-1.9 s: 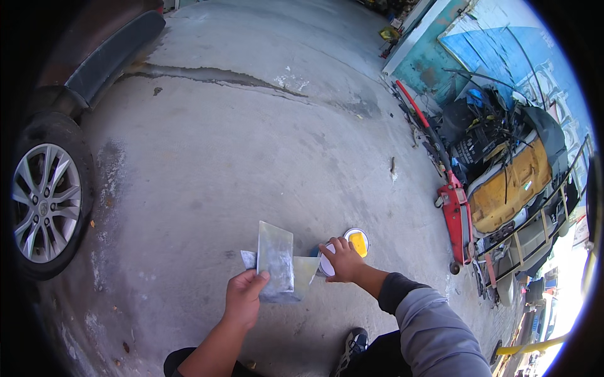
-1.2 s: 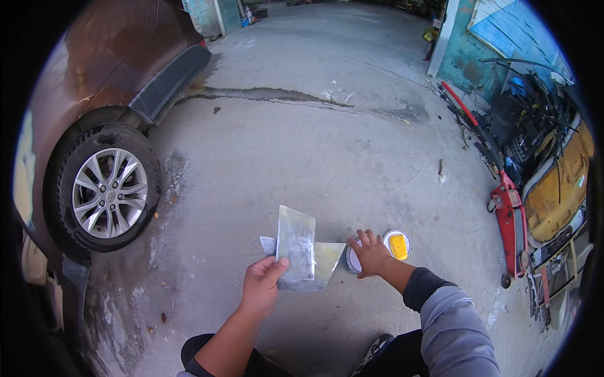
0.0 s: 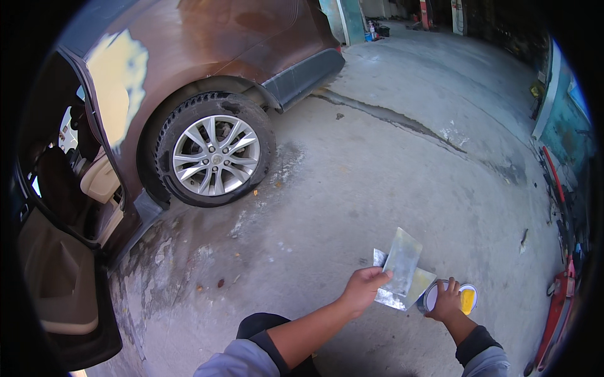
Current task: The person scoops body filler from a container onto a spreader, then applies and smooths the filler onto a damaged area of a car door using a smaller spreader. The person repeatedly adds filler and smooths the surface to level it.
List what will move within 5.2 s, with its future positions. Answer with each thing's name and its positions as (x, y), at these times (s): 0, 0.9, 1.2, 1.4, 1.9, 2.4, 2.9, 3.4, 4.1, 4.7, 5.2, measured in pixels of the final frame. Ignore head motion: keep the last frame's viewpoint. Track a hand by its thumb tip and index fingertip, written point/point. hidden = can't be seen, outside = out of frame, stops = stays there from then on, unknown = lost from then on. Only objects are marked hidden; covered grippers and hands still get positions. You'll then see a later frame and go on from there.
large metal spreader: (406, 287) (403, 289) (404, 288) (405, 287) (394, 300) (400, 299) (404, 313) (397, 343) (409, 353) (409, 354) (404, 325)
small rectangular metal spreader: (402, 261) (396, 263) (396, 263) (397, 262) (399, 272) (433, 268) (460, 281) (451, 292) (439, 293) (448, 298) (466, 290)
round metal can lid: (436, 297) (439, 298) (448, 290) (419, 324) (393, 354) stops
left hand: (390, 272)/(395, 278) (382, 273)/(386, 276) (382, 273)/(386, 275) (384, 271)/(388, 274) (387, 279)/(388, 285) (396, 291)/(398, 291) (399, 303)/(402, 270) (405, 336)/(410, 311) (418, 344)/(417, 312) (418, 344)/(417, 312) (403, 315)/(408, 309)
right hand: (425, 316)/(441, 282) (425, 315)/(436, 284) (432, 304)/(447, 272) (416, 308)/(405, 314) (429, 291)/(422, 299) (444, 265)/(436, 268) (467, 288)/(468, 283) (452, 297)/(451, 292) (442, 301)/(438, 299) (451, 296)/(452, 296) (471, 291)/(469, 286)

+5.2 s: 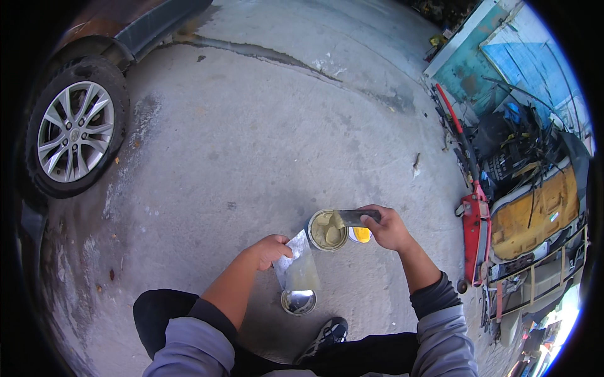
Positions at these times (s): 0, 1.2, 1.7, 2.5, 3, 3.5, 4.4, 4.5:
large metal spreader: (298, 266) (299, 181) (288, 178) (299, 183) (291, 178) (289, 179) (309, 201) (309, 198)
small rectangular metal spreader: (357, 218) (366, 198) (346, 188) (366, 184) (364, 190) (351, 217) (371, 261) (370, 259)
left hand: (293, 256)/(298, 248) (265, 167)/(277, 151) (255, 168)/(268, 146) (267, 169)/(276, 155) (259, 164)/(266, 150) (256, 165)/(259, 150) (275, 178)/(285, 162) (275, 178)/(286, 162)
right hand: (363, 218)/(359, 213) (394, 221)/(392, 206) (375, 218)/(361, 202) (371, 210)/(372, 176) (375, 208)/(365, 177) (363, 224)/(350, 204) (349, 227)/(333, 242) (350, 223)/(335, 237)

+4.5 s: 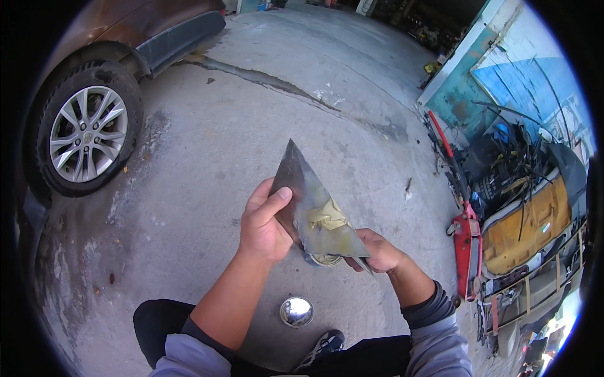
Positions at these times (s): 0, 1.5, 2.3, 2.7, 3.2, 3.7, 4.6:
large metal spreader: (313, 209) (199, 220) (208, 221) (209, 221) (213, 219) (220, 213) (218, 215)
small rectangular metal spreader: (364, 266) (208, 176) (220, 173) (219, 173) (225, 175) stops
round metal can lid: (296, 311) (296, 311) (294, 295) (327, 241) (325, 242) (324, 240) (324, 245)
left hand: (286, 192)/(295, 179) (174, 198)/(180, 190) (182, 194)/(189, 186) (185, 199)/(191, 189) (192, 200)/(198, 191) (202, 194)/(209, 188) (198, 194)/(206, 190)
right hand: (346, 233)/(333, 247) (306, 333)/(277, 313) (294, 318)/(277, 291) (321, 260)/(341, 240) (308, 256)/(324, 227) (305, 257)/(317, 230) (308, 252)/(323, 226)

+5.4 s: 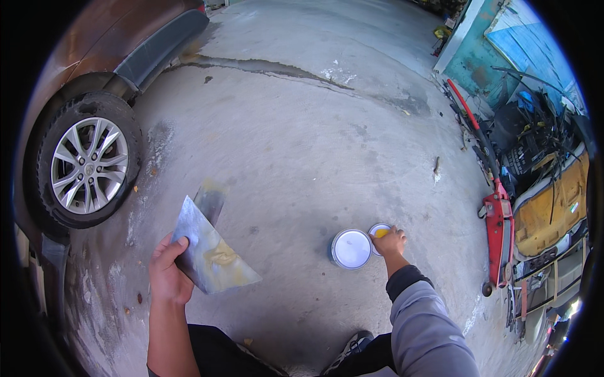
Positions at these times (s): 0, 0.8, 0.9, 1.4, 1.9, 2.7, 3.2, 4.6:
large metal spreader: (210, 253) (210, 241) (209, 240) (160, 244) (57, 279) hidden (41, 270) hidden
small rectangular metal spreader: (209, 203) (211, 198) (209, 199) (149, 201) (40, 241) hidden (33, 231) hidden
white plastic lid with yellow hardener: (381, 237) (353, 247) (353, 247) (353, 250) hidden hidden hidden hidden
left hand: (184, 240)/(189, 229) (191, 228)/(196, 220) (192, 227)/(196, 220) (143, 237)/(149, 226) (52, 286)/(49, 273) unknown
right hand: (369, 237)/(397, 225) (343, 264)/(360, 227) (342, 265)/(361, 228) (348, 261)/(358, 246) (128, 248)/(136, 240) (48, 255)/(46, 248) (32, 225)/(32, 227) unknown

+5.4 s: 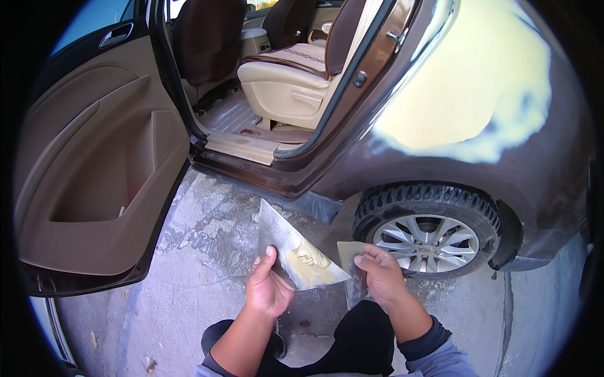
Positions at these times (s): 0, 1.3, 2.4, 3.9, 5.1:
large metal spreader: (295, 253) (285, 235) (288, 232) (291, 225) (310, 229)
small rectangular metal spreader: (355, 271) (408, 172) (389, 139) (397, 175) (388, 249)
left hand: (271, 248)/(283, 239) (265, 239)/(268, 228) (272, 235)/(276, 225) (274, 227)/(280, 219) (294, 244)/(292, 226)
right hand: (355, 257)/(351, 244) (405, 196)/(385, 173) (385, 166)/(368, 147) (391, 195)/(375, 176) (393, 250)/(387, 240)

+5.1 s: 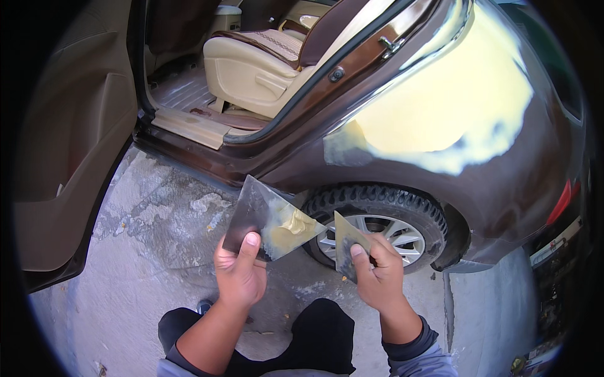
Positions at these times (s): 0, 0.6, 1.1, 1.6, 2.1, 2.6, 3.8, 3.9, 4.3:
large metal spreader: (270, 222) (260, 221) (256, 216) stops
small rectangular metal spreader: (350, 247) (396, 170) (383, 127) (382, 121) (383, 134) (380, 163) (407, 107) stops
left hand: (252, 239)/(250, 218) (242, 233)/(241, 219) (234, 222)/(238, 206) (238, 219)/(242, 202) (241, 217)/(245, 201) (239, 217)/(244, 202) stops
right hand: (355, 248)/(349, 238) (403, 183)/(400, 155) (380, 155)/(357, 131) (379, 144)/(360, 127) (380, 154)/(360, 138) (376, 181)/(358, 160) (415, 135)/(387, 115) (415, 134)/(386, 114) (413, 127)/(384, 110)

